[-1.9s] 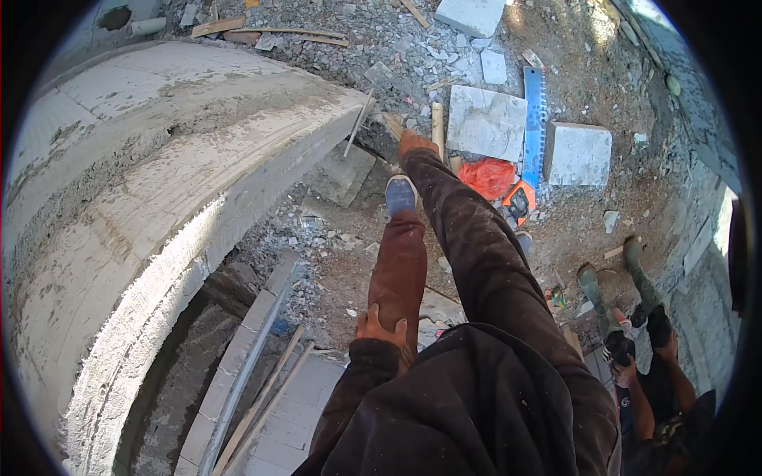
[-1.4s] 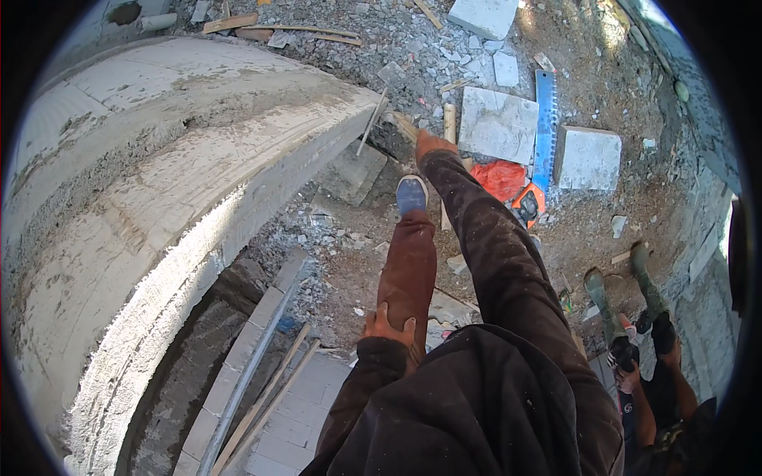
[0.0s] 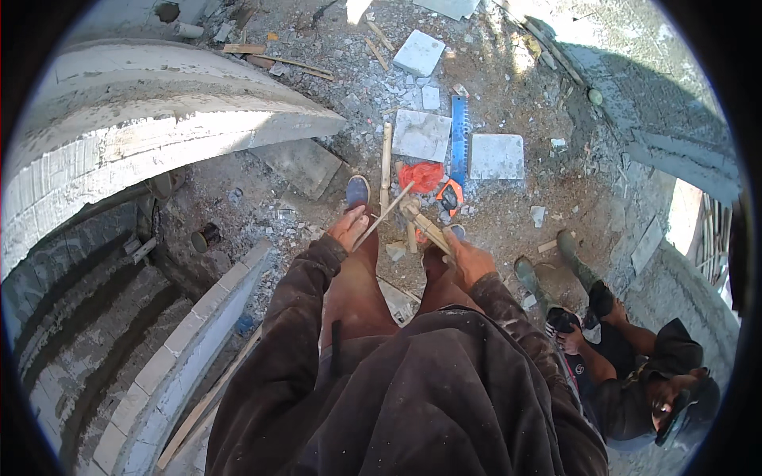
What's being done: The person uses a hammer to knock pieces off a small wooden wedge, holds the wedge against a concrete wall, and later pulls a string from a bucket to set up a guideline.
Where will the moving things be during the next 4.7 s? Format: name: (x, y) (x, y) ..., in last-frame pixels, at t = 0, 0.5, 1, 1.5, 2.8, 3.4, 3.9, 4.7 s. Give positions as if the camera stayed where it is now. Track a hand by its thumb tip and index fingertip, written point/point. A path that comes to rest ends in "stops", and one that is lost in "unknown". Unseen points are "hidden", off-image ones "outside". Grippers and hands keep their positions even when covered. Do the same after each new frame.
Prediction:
claw hammer with wooden handle: (426, 226) (453, 299) (382, 332) (350, 411) outside outside outside outside
short flat wooden strip with nails: (383, 215) (405, 329) (343, 359) (268, 353) (325, 397) (305, 428) (278, 423) (285, 427)
left hand: (354, 214)/(354, 203) (396, 331)/(400, 325) (334, 377)/(340, 348) (274, 374)/(269, 347) (324, 411)/(328, 388) (312, 429)/(311, 408) (291, 427)/(286, 409) (297, 433)/(289, 409)
right hand: (453, 259)/(447, 231) (484, 336)/(479, 303) (396, 355)/(396, 336) (352, 423)/(363, 416) outside outside outside outside

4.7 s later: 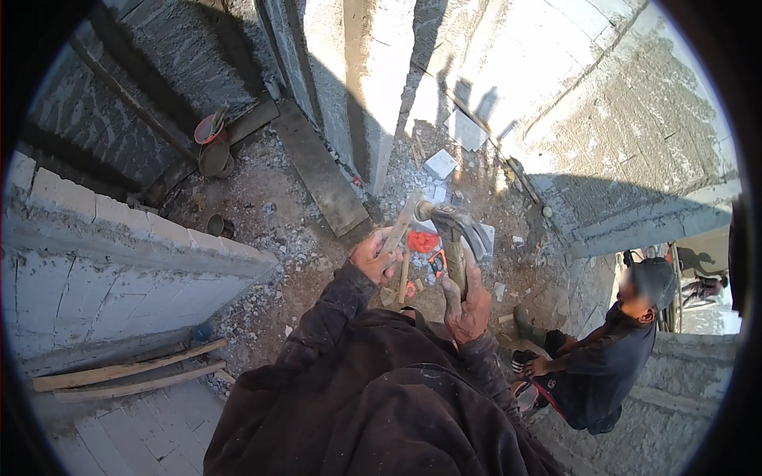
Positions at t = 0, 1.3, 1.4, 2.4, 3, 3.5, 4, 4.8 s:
claw hammer with wooden handle: (454, 245) (344, 234) (341, 232) (333, 201) (316, 237) (300, 258) (317, 248) (288, 260)
short flat wooden strip with nails: (401, 225) (318, 211) (315, 212) (287, 237) (278, 267) (275, 260) (292, 245) (269, 259)
left hand: (393, 252)/(397, 227) (313, 240)/(315, 218) (311, 241)/(313, 219) (295, 255)/(281, 247) (278, 276)/(285, 276) (282, 270)/(289, 270) (265, 240)/(258, 242) (264, 248)/(262, 250)
right hand: (448, 281)/(466, 250) (352, 262)/(358, 238) (348, 261)/(354, 238) (341, 223)/(343, 206) (311, 250)/(315, 246) (289, 266)/(297, 262) (301, 254)/(310, 251) (280, 263)/(287, 260)

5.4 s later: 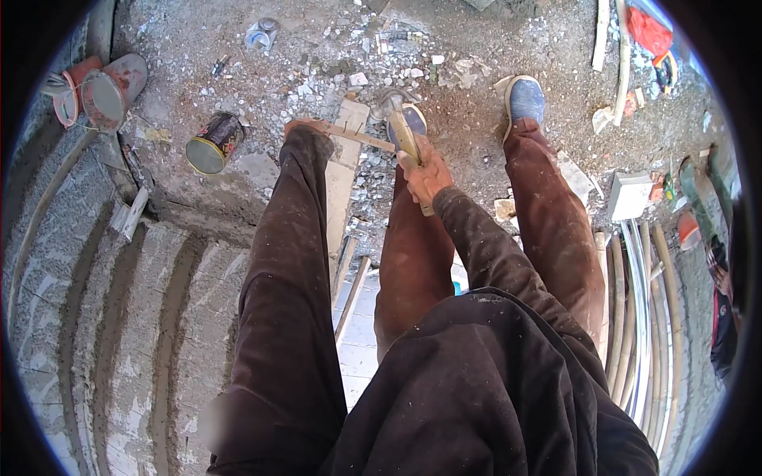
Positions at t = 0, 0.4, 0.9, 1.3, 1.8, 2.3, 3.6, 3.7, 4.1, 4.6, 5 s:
right hand: (396, 157)/(405, 138) (398, 160)/(409, 138) (406, 150)/(420, 125) (402, 160)/(414, 139) (400, 160)/(411, 140) (394, 161)/(403, 139) (397, 162)/(406, 139) stops

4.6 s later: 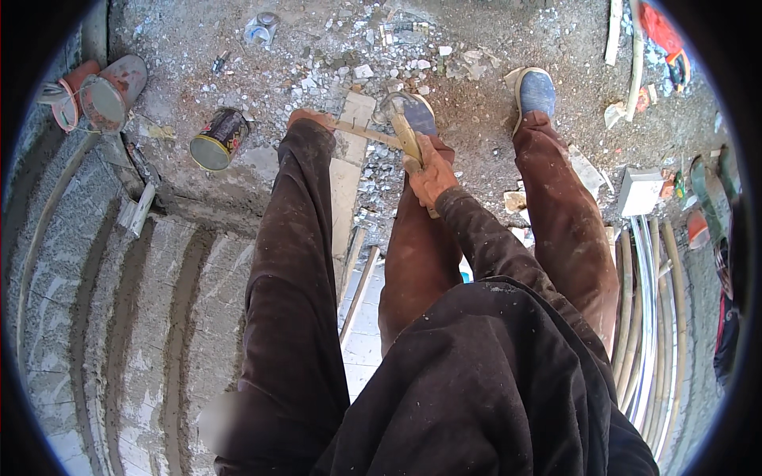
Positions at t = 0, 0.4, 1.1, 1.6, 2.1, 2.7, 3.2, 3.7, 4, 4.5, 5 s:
claw hammer with wooden handle: (405, 136) (412, 134) (410, 124) (400, 136) (398, 123) (414, 115) (385, 121) (385, 117) (377, 123) (408, 116) (396, 135)
short flat wooden strip with nails: (358, 131) (364, 131) (360, 132) (368, 130) (355, 132) (374, 117) (361, 134) (360, 132) (358, 130) hidden hidden
left hand: (331, 112)/(329, 123) (333, 116)/(322, 119) (331, 117)/(319, 118) (331, 112)/(321, 120) (328, 117)/(315, 118) (329, 114)/(319, 119) (332, 117)/(321, 117) (331, 118)/(317, 119) (327, 120)/(312, 120) unknown
right hand: (407, 161)/(416, 139) (411, 160)/(420, 137) (409, 154)/(424, 123) (405, 161)/(416, 132) (401, 159)/(415, 128) (402, 159)/(413, 132) (396, 154)/(401, 128) (386, 157)/(398, 128) (378, 162)/(389, 132) (395, 156)/(417, 129) (393, 168)/(408, 139)

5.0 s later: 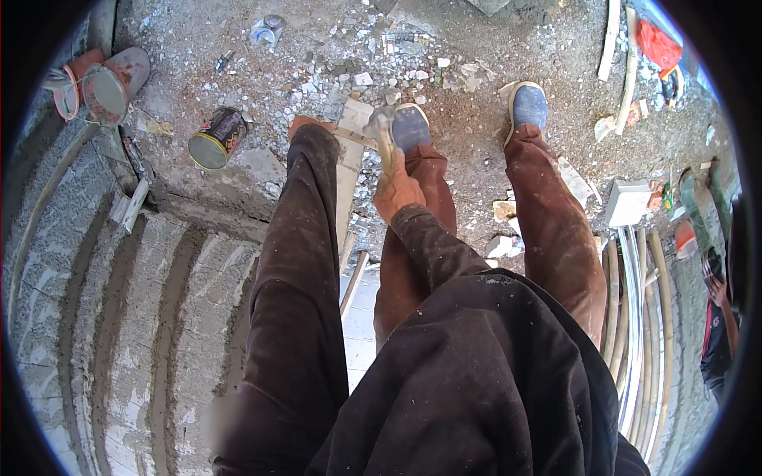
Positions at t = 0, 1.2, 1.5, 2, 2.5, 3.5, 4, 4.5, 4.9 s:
claw hammer with wooden handle: (386, 145) (366, 140) (375, 144) (377, 138) (412, 159) hidden hidden hidden hidden
right hand: (383, 177)/(398, 149) (371, 174)/(382, 143) (374, 181)/(385, 152) (377, 174)/(393, 144) (412, 184)/(420, 161) (661, 338)/(682, 307) unknown

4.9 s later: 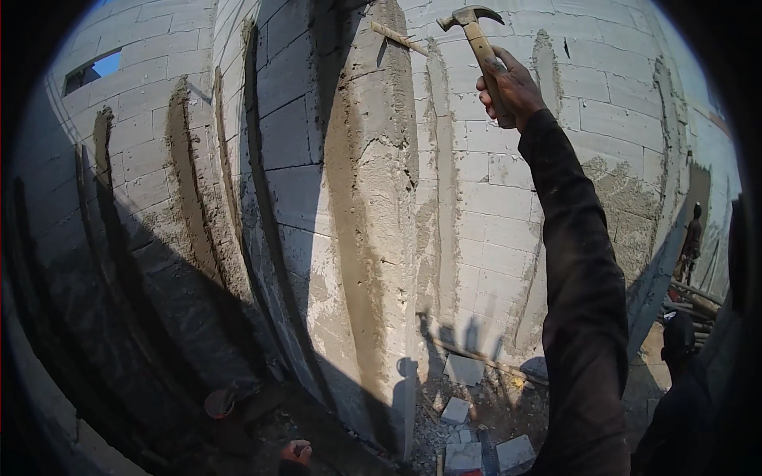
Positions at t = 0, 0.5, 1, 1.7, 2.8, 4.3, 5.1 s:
claw hammer with wooden handle: (482, 51) (459, 30) (433, 10) (474, 32) (462, 52) (475, 69) (483, 82)
left hand: (309, 447)/(307, 444) (312, 422)/(309, 417) (288, 232)/(281, 217) (375, 19)/(351, 27) (371, 17)/(356, 30) (375, 22)/(369, 33) (374, 24)/(366, 31)
right hand: (486, 60)/(481, 51) outside outside (485, 44)/(475, 40) (477, 65)/(463, 61) (481, 86)/(478, 70) (486, 96)/(483, 83)

